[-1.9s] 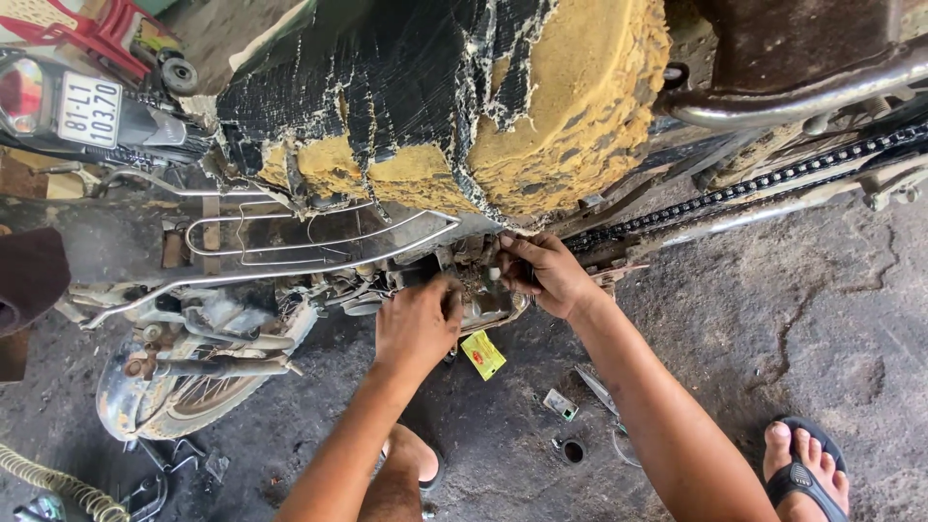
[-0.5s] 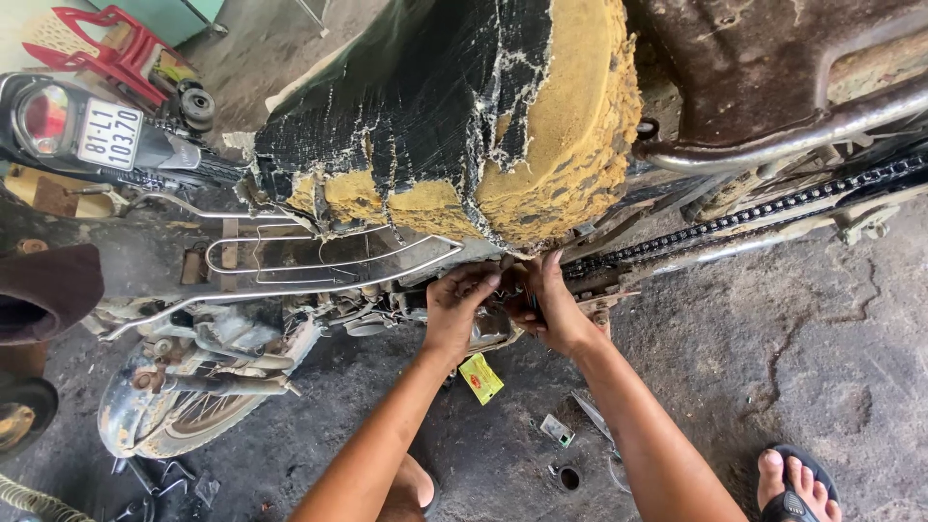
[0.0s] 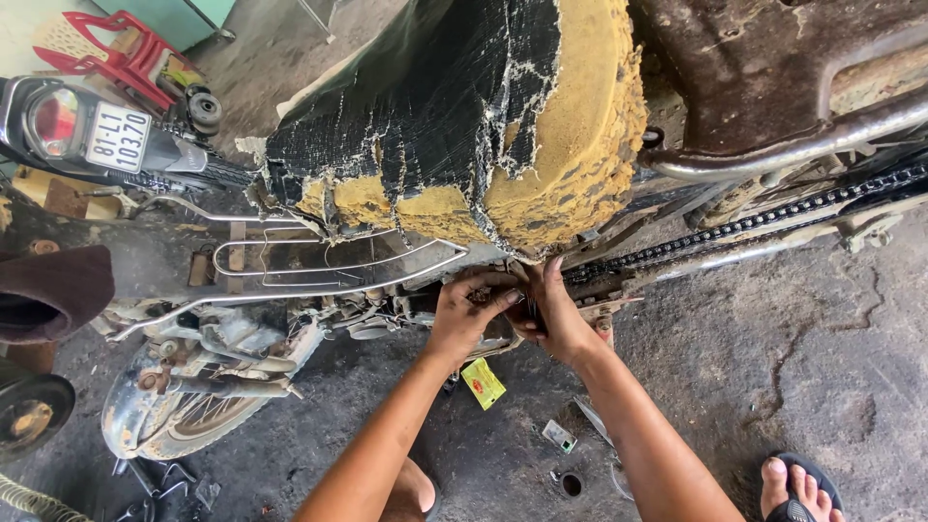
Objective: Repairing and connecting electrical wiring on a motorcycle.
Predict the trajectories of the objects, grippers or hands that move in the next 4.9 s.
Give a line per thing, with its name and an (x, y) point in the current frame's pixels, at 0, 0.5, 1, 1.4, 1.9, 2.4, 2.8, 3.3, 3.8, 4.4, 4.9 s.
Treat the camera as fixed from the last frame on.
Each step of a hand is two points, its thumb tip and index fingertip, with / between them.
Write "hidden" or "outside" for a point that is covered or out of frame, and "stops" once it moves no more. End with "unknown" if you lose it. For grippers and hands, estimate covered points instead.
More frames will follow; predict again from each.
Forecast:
blue-green wire bundle with white connector: (515, 300) (512, 296) (511, 297) (511, 298) (510, 299) (521, 293) (518, 295) (528, 291) (528, 289) (533, 327) (517, 301)
left hand: (514, 295)/(514, 283) (479, 285)/(480, 278) (522, 311)/(516, 304) (534, 335)/(522, 323) (483, 294)/(485, 293) (504, 310)/(498, 291) (508, 306)/(509, 302) (515, 298)/(516, 290) (516, 295)/(518, 293) (500, 276)/(495, 273) (497, 271)/(492, 270)
right hand: (562, 257)/(500, 265) (580, 262)/(534, 253) (594, 280)/(515, 267) (570, 294)/(510, 268) (522, 325)/(515, 302) (531, 310)/(526, 300) (526, 312)/(526, 307) (535, 302)/(530, 288) (538, 296)/(538, 295) (544, 290)/(544, 291) (529, 283)/(527, 279)

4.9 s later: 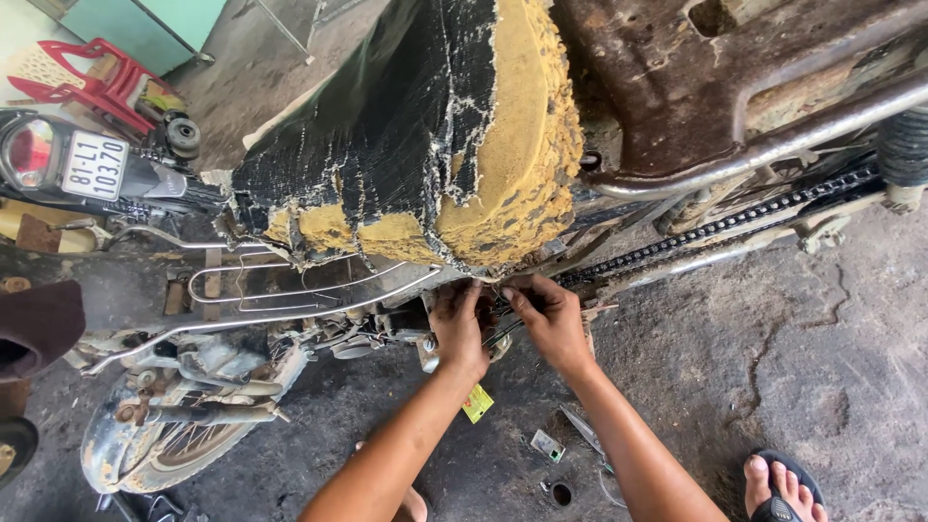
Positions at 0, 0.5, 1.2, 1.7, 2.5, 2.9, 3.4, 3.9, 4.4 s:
blue-green wire bundle with white connector: (496, 312) (486, 317) (478, 319) stops
left hand: (476, 283)/(471, 282) (472, 300)/(471, 291) (464, 298)/(455, 286) (464, 296)/(460, 286) (462, 301)/(454, 286) (462, 296)/(465, 302) (468, 295)/(464, 289) (464, 300)/(456, 288) (465, 294)/(467, 296)
right hand: (506, 294)/(504, 289) (489, 293)/(491, 297) (489, 294)/(483, 293) (491, 295)/(485, 292) (497, 303)/(484, 292) (497, 304)/(484, 293) (493, 302)/(479, 283) stops

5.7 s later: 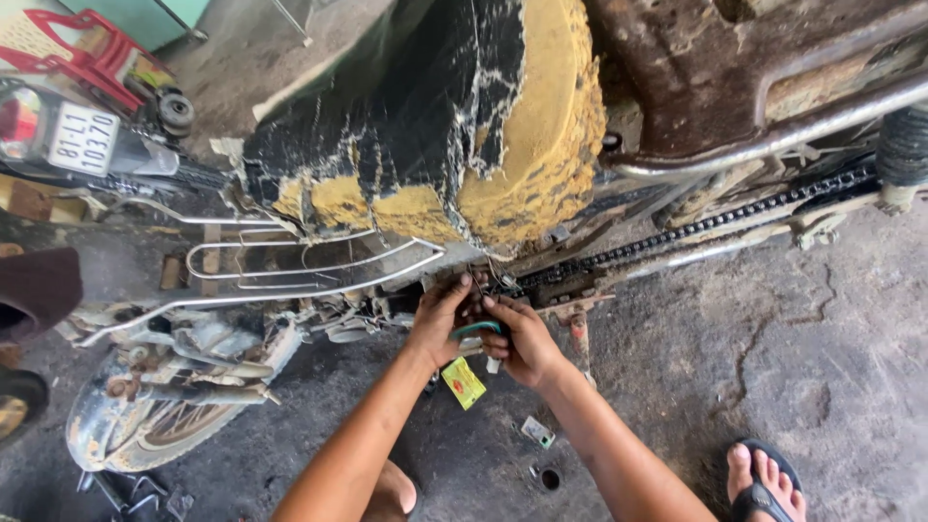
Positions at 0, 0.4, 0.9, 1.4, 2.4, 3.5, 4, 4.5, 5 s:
blue-green wire bundle with white connector: (477, 328) (488, 328) (482, 315) (490, 309) (480, 325) (494, 327) stops
black electrical tape roll: (550, 479) (550, 479) (550, 479) (472, 421) (482, 291) (499, 293) stops
left hand: (467, 278)/(475, 278) (471, 278)/(476, 280) (468, 277)/(476, 280) (474, 274)/(481, 274) (499, 309)/(482, 264) (485, 306)/(477, 262) (495, 313)/(479, 263) stops
right hand: (492, 298)/(487, 307) (509, 338)/(516, 328) (543, 495)/(550, 474) (476, 435)/(484, 422) (499, 304)/(505, 269) (504, 318)/(494, 273) (509, 297)/(506, 278) (523, 285)/(519, 274) (513, 308)/(500, 277)

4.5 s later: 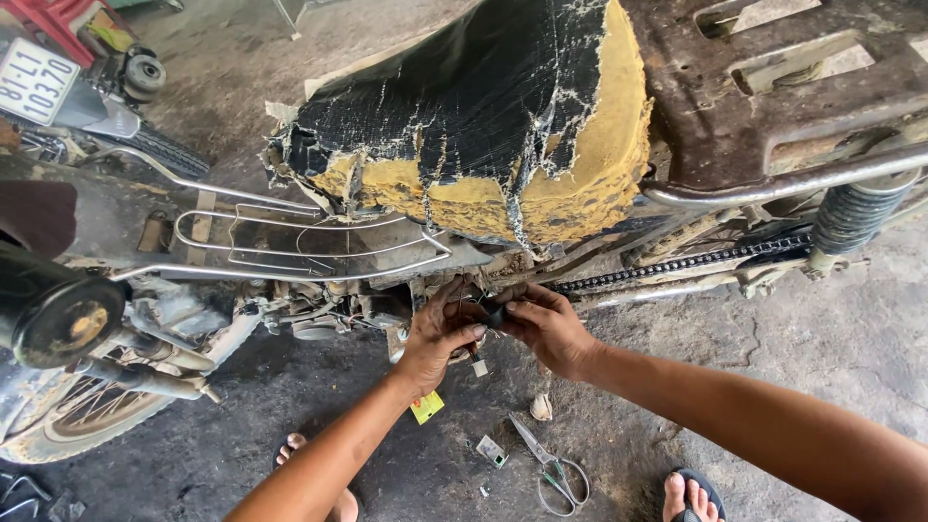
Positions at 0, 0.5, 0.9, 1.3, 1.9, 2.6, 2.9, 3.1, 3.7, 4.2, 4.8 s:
blue-green wire bundle with white connector: (476, 344) (476, 342) (477, 340) (477, 341) (478, 337) (474, 342) (473, 331) (474, 335) (477, 320) (478, 336) (483, 323)
black electrical tape roll: (492, 312) (489, 310) (491, 311) (492, 310) (485, 323) (488, 320) (485, 330) (485, 326) (504, 321) (493, 318) (499, 323)
left hand: (482, 330)/(470, 277) (480, 329)/(469, 277) (480, 327)/(466, 279) (479, 327)/(466, 280) (474, 331)/(464, 284) (478, 332)/(469, 284) (479, 341)/(472, 284) (479, 342)/(472, 283) (478, 327)/(466, 278) (483, 332)/(487, 314) (489, 339)/(491, 320)
right hand: (509, 305)/(503, 295) (501, 325)/(489, 295) (496, 330)/(491, 300) (498, 328)/(492, 297) (487, 339)/(490, 314) (488, 339)/(498, 325) (494, 339)/(495, 336) (501, 334)/(502, 335) (512, 322)/(506, 315) (503, 329)/(495, 326) (504, 333)/(507, 334)

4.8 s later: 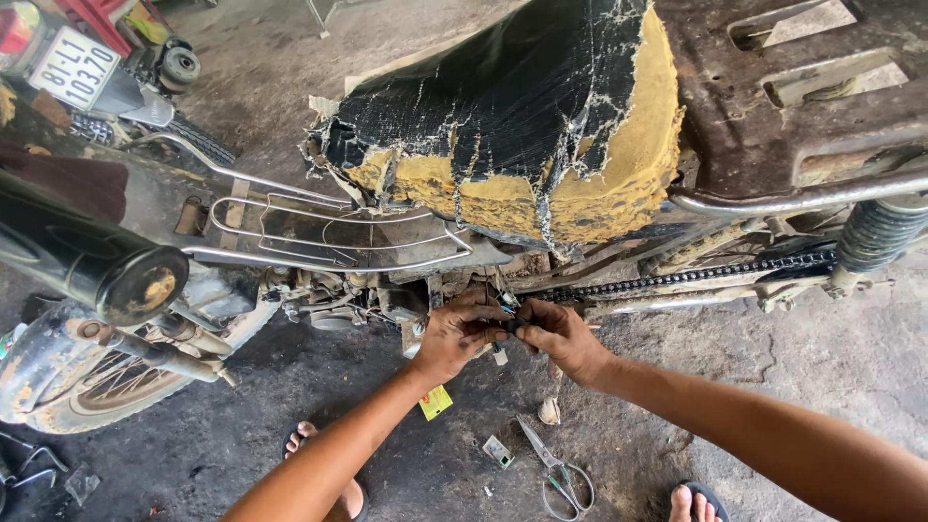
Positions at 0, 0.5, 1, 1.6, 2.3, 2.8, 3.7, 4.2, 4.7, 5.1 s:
black electrical tape roll: (515, 325) (510, 306) (512, 314) (507, 315) (505, 317) (514, 314) (490, 288) (483, 288) (473, 289) (482, 294)
left hand: (505, 339)/(509, 320) (495, 321)/(498, 311) (493, 324)/(498, 310) (493, 323)/(490, 318) (493, 317)/(490, 311) (476, 308)/(479, 300) (481, 288)/(483, 280) (485, 292)/(483, 282) (486, 299)/(475, 286) (469, 292)/(473, 293)
right hand: (521, 334)/(522, 336) (522, 318)/(510, 315) (514, 329)/(511, 327) (518, 328)/(511, 323) (509, 327)/(517, 333) (523, 322)/(513, 318) (502, 287)/(505, 282) (505, 283)/(504, 280) (492, 290)/(489, 282) (495, 287)/(493, 285)

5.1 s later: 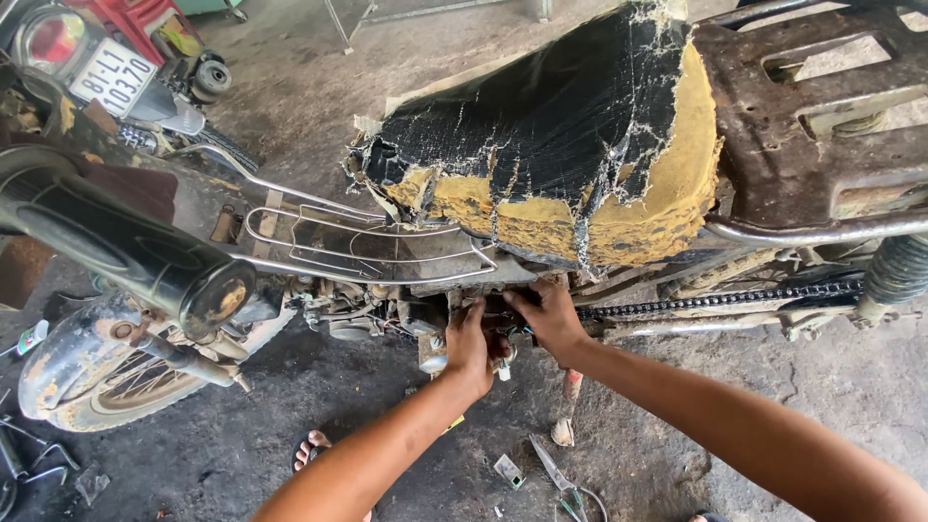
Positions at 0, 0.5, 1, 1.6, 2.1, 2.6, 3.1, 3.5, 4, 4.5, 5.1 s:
blue-green wire bundle with white connector: (510, 335) (513, 330) (516, 336) (513, 334) (514, 352) (512, 359) (515, 387) (494, 391) (497, 329) stops
black electrical tape roll: (496, 304) (514, 301) (498, 297) (508, 300) (510, 305) (495, 301) (508, 294) (507, 301) (507, 309) (519, 299) (497, 310)
left hand: (483, 302)/(487, 303) (504, 301)/(504, 297) (502, 305)/(505, 297) (496, 303)/(491, 296) (504, 298)/(506, 297) (497, 311)/(496, 307) (491, 315)/(496, 329) (498, 315)/(501, 321) (501, 304)/(502, 298) (502, 311)/(504, 306) (506, 322)/(509, 321)
right hand: (510, 298)/(507, 296) (514, 308)/(521, 301) (524, 291)/(521, 291) (510, 297)/(514, 295) (515, 315)/(521, 308) (516, 299)/(516, 287) (493, 300)/(504, 302) (500, 300)/(511, 308) (509, 308)/(514, 305) (530, 287)/(523, 282) (506, 301)/(508, 293)

